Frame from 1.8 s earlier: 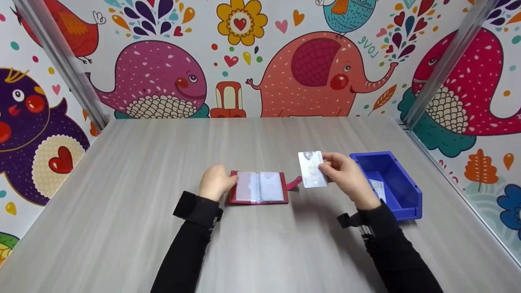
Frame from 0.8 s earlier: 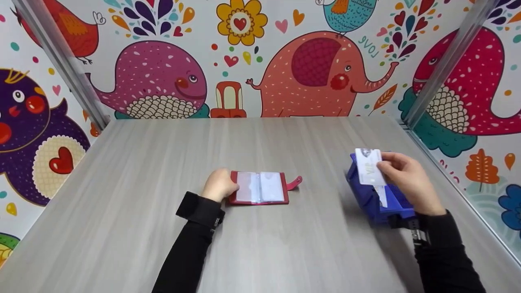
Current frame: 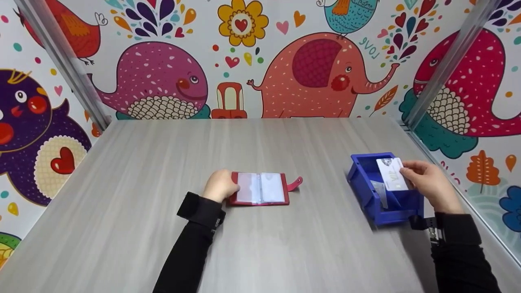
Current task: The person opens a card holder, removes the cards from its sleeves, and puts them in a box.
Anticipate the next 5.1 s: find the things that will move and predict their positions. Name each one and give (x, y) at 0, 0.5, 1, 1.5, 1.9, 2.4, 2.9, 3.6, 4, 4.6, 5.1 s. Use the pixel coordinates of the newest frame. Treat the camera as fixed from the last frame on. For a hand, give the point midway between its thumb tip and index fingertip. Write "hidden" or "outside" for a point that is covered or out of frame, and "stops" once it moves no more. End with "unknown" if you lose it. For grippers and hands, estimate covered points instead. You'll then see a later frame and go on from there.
white VIP card: (392, 174) (393, 177) (380, 195) stops
right hand: (399, 170) (401, 172) (399, 168) (395, 168) (391, 165) (383, 164) (363, 166) (319, 173) (298, 178) (283, 183) (279, 185)

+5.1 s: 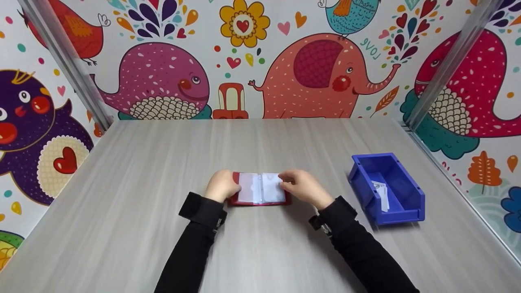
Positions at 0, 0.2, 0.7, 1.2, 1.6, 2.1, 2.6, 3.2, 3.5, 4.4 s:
left hand: (235, 191) (235, 190) (235, 190) (235, 191) (235, 191) (235, 191) (235, 190) (243, 183) (256, 192) (264, 194)
right hand: (280, 185) (279, 185) (279, 191) (283, 195) (280, 196) (276, 197) (275, 197) stops

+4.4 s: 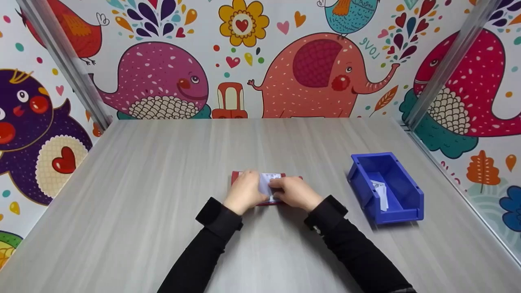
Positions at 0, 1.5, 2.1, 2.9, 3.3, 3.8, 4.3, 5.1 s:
left hand: (263, 193) (261, 196) (253, 191) (240, 186) (238, 189) stops
right hand: (271, 194) (277, 179) (277, 182) (277, 184) (278, 187) (282, 194) stops

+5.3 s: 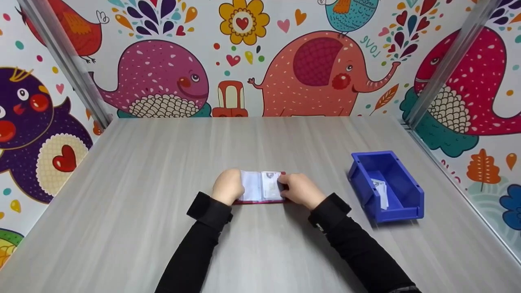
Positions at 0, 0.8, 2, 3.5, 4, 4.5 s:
left hand: (237, 190) (237, 189) (259, 189) stops

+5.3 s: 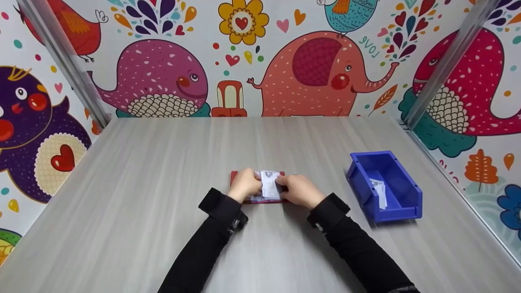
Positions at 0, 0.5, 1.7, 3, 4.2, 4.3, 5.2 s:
white VIP card: (270, 184) (271, 183) (270, 183) (269, 183) (257, 184) (255, 183) (254, 175)
left hand: (257, 188) (257, 188) (258, 186) (256, 184) (247, 185) (246, 185) (245, 177)

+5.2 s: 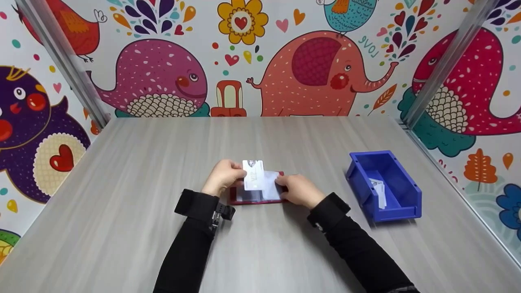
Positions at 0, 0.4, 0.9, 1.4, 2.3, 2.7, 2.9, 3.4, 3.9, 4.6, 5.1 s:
white VIP card: (254, 175) (256, 173) (261, 171) (263, 172) (267, 174) (268, 174) (268, 174) (269, 174) (276, 173) (297, 172) (317, 170)
left hand: (244, 177) (247, 174) (252, 174) (253, 174) (259, 176) (259, 176) (260, 176) (260, 176) (253, 170) (233, 177) (233, 186)
right hand: (284, 197) (283, 197) (282, 195) (282, 174) (275, 171) (275, 174) (274, 174) (274, 174) (281, 173) (303, 170) (323, 169)

